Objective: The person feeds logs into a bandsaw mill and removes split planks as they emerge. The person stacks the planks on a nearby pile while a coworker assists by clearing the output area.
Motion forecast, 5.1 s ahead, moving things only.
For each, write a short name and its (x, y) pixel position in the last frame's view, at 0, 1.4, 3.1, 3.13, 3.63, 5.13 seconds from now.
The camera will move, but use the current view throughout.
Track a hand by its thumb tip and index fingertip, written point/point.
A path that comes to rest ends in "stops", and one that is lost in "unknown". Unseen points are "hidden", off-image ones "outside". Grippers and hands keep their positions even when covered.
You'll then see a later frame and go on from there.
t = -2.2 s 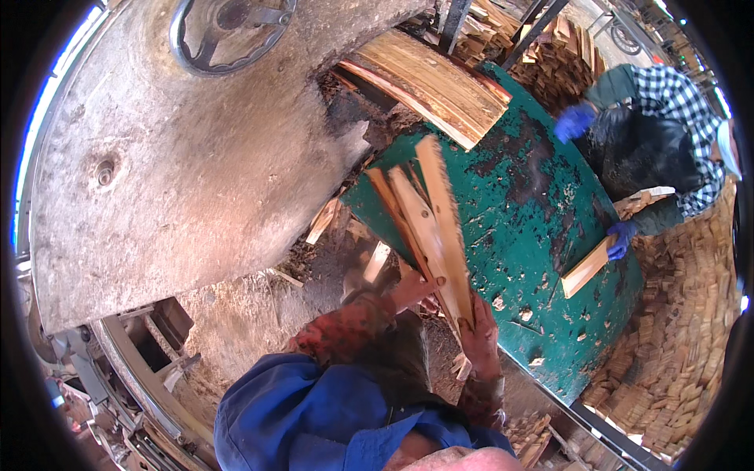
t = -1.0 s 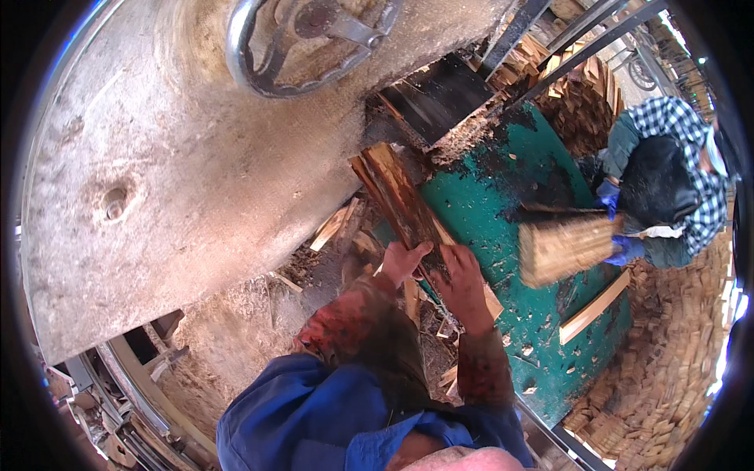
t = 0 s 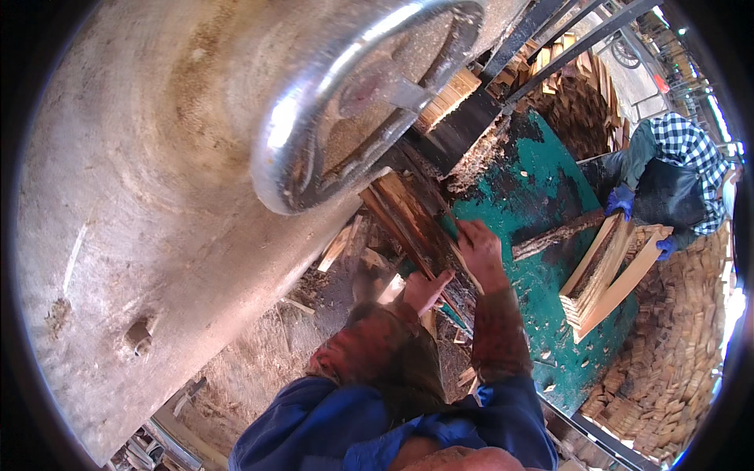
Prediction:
bundle of bark-edged wood offcuts: (415, 239) (434, 260) (427, 251) (427, 252) (431, 256) (432, 268)
narrow bark-covered strip: (560, 234) (556, 199) (453, 249) (452, 250) (458, 261) hidden
bark slab with a pale sawn face: hidden (418, 135) (439, 151) (437, 151) (457, 208) (439, 257)
left hand: (451, 270)/(444, 275) (437, 270)/(430, 269) (446, 268)/(439, 270) (446, 268)/(439, 270) (446, 267)/(438, 268) (437, 264)/(425, 257)
right hand: (459, 233)/(457, 223) (537, 218)/(543, 199) (457, 194)/(460, 170) (458, 194)/(460, 170) (498, 270)/(499, 254) (477, 324)/(481, 305)

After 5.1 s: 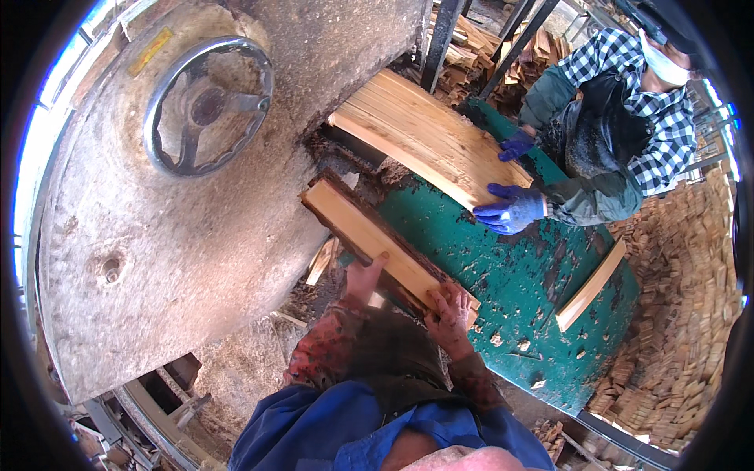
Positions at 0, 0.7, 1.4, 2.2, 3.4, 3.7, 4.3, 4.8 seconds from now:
rough bark-covered slab: hidden hidden (508, 191) (520, 188) (380, 232) (381, 232) (388, 238) (384, 233)
thin pale wood slat: hidden hidden hidden (366, 136) (363, 157) (378, 176) (409, 227) (415, 235)
right hand: (432, 314)/(433, 293) (430, 310)/(433, 291) (468, 226)/(483, 210) (511, 210)/(528, 190) (383, 190)/(376, 167) (421, 220)/(412, 194) (465, 282)/(461, 264) (414, 257)/(421, 239)

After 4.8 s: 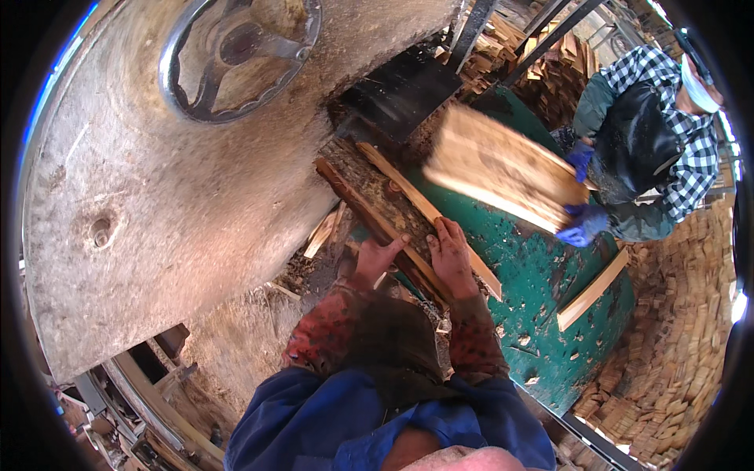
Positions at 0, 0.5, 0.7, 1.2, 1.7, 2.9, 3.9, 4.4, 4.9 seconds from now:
bundle of bark-edged wood offcuts: (384, 237) (381, 239) (378, 237) (387, 241) (393, 242) (385, 237) (385, 218) (392, 219) (401, 234)
rough bark-covered slab: (399, 211) (399, 218) (394, 218) (400, 221) (404, 226) (391, 217) hidden hidden hidden
thin pale wood slat: (431, 215) (429, 224) (413, 207) (414, 208) (427, 218) (410, 198) hidden hidden hidden
reddish bark-covered slab: hidden (489, 168) (489, 168) (488, 166) (491, 183) (394, 210) (382, 202) (391, 205) (407, 222)
long brown bark slab: hidden hidden hidden hidden hidden (381, 104) (367, 119) (399, 143) (439, 183)
right hand: (428, 239)/(437, 221) (418, 253)/(429, 233) (438, 230)/(450, 215) (468, 162)/(502, 157) (489, 214)/(503, 186) (410, 166)/(420, 141) (387, 133)/(383, 121) (442, 192)/(439, 177) (495, 264)/(492, 250)

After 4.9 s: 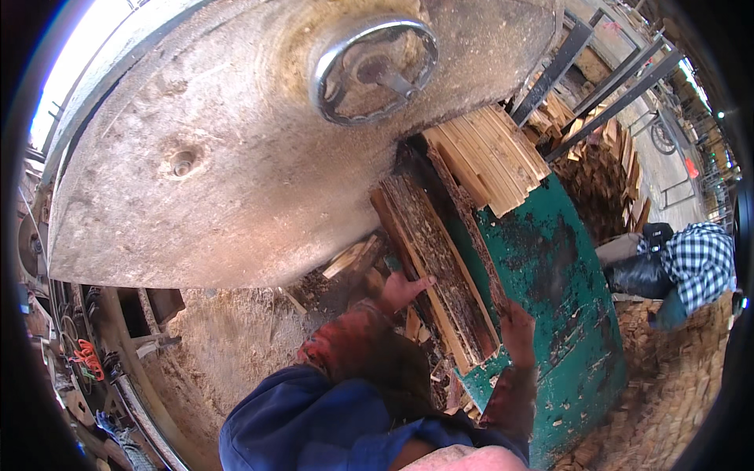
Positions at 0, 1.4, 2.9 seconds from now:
long brown bark slab: (474, 233) (420, 275) (425, 267)
left hand: (436, 280)/(424, 273) (423, 277)/(417, 268) (420, 273)/(414, 261)
right hand: (505, 316)/(505, 303) (467, 368)/(474, 363) (442, 328)/(463, 307)

